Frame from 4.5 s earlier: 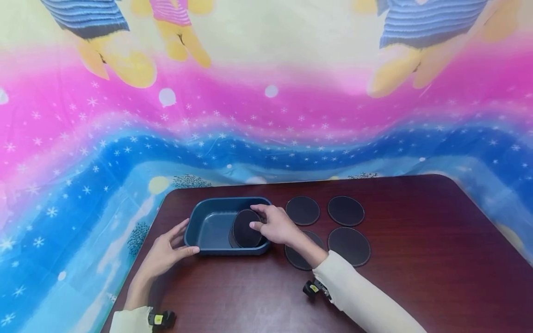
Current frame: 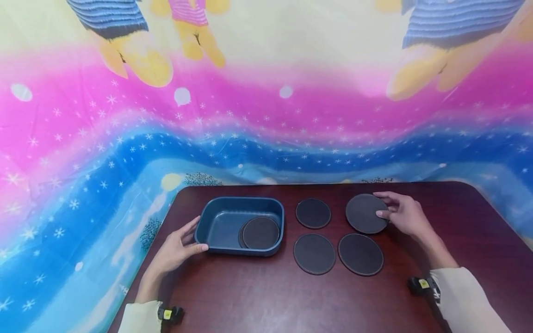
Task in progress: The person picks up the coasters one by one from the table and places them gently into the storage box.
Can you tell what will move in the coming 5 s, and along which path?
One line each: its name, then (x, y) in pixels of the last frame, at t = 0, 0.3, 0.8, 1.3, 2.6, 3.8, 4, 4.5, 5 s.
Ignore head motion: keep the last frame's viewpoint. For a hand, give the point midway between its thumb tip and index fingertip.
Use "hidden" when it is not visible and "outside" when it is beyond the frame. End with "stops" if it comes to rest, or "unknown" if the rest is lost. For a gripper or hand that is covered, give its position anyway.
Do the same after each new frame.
dark round coaster: (367, 214) (369, 212) (369, 210) (368, 209) (359, 209) (337, 210) (334, 210) (326, 212) (317, 214)
right hand: (378, 204) (383, 203) (384, 203) (382, 203) (372, 202) (352, 201) (348, 202) (340, 203) (332, 204)

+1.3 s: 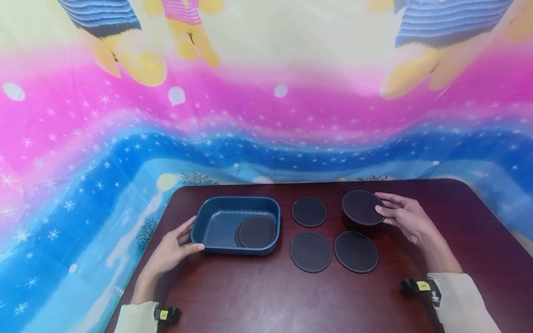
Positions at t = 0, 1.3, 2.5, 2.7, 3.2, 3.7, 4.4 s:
dark round coaster: (363, 207) (354, 207) (333, 208) (329, 209) (321, 211) (313, 212) (301, 213)
right hand: (376, 201) (367, 200) (348, 200) (343, 200) (336, 201) (328, 203) (315, 203)

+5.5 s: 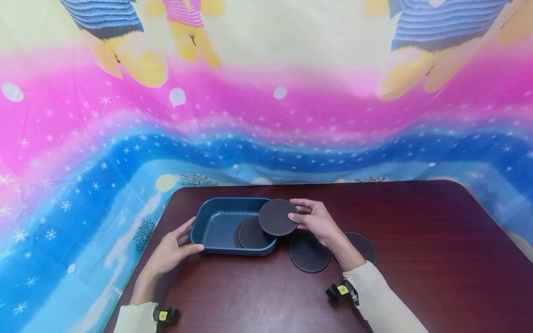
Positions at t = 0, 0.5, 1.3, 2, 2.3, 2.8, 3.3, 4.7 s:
dark round coaster: (278, 217) (270, 219) (260, 222) (256, 224) (254, 226) (252, 228) (254, 231) (254, 231)
right hand: (293, 208) (283, 209) (271, 211) (266, 212) (263, 213) (261, 215) (258, 213) (354, 230)

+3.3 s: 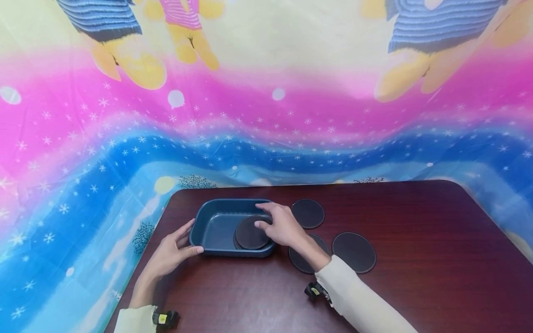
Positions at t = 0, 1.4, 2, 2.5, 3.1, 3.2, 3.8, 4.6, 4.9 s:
dark round coaster: (354, 253) (354, 253) (355, 252) (356, 251) (359, 245) (358, 243) (354, 237) (349, 231) (347, 228)
right hand: (257, 214) (353, 230) (357, 248) (361, 243) (366, 233) (367, 231) (365, 225) (362, 221) (360, 218)

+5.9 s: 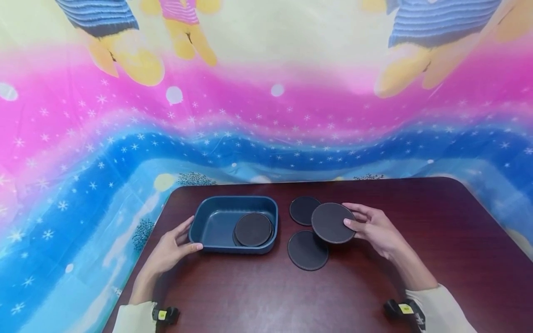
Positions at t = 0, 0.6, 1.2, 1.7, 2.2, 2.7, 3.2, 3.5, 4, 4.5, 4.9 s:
dark round coaster: (334, 223) (326, 220) (315, 218) (308, 217) (300, 216) (294, 216) (285, 214) (280, 215) (276, 215) (270, 215) (267, 217)
right hand: (347, 212) (339, 209) (328, 208) (321, 207) (314, 206) (307, 206) (300, 204) (294, 203) (289, 204) (283, 205) (280, 206)

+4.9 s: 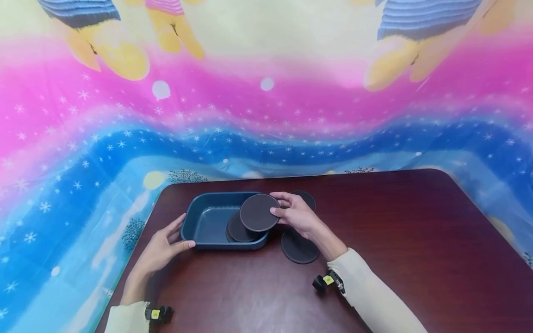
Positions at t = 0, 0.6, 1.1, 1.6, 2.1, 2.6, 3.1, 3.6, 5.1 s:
dark round coaster: (260, 213) (254, 214) (250, 215) (248, 216) (246, 219) (245, 221) (249, 226) stops
right hand: (272, 202) (266, 203) (262, 204) (257, 205) (255, 207) (254, 209) (258, 204) (288, 199) (303, 200)

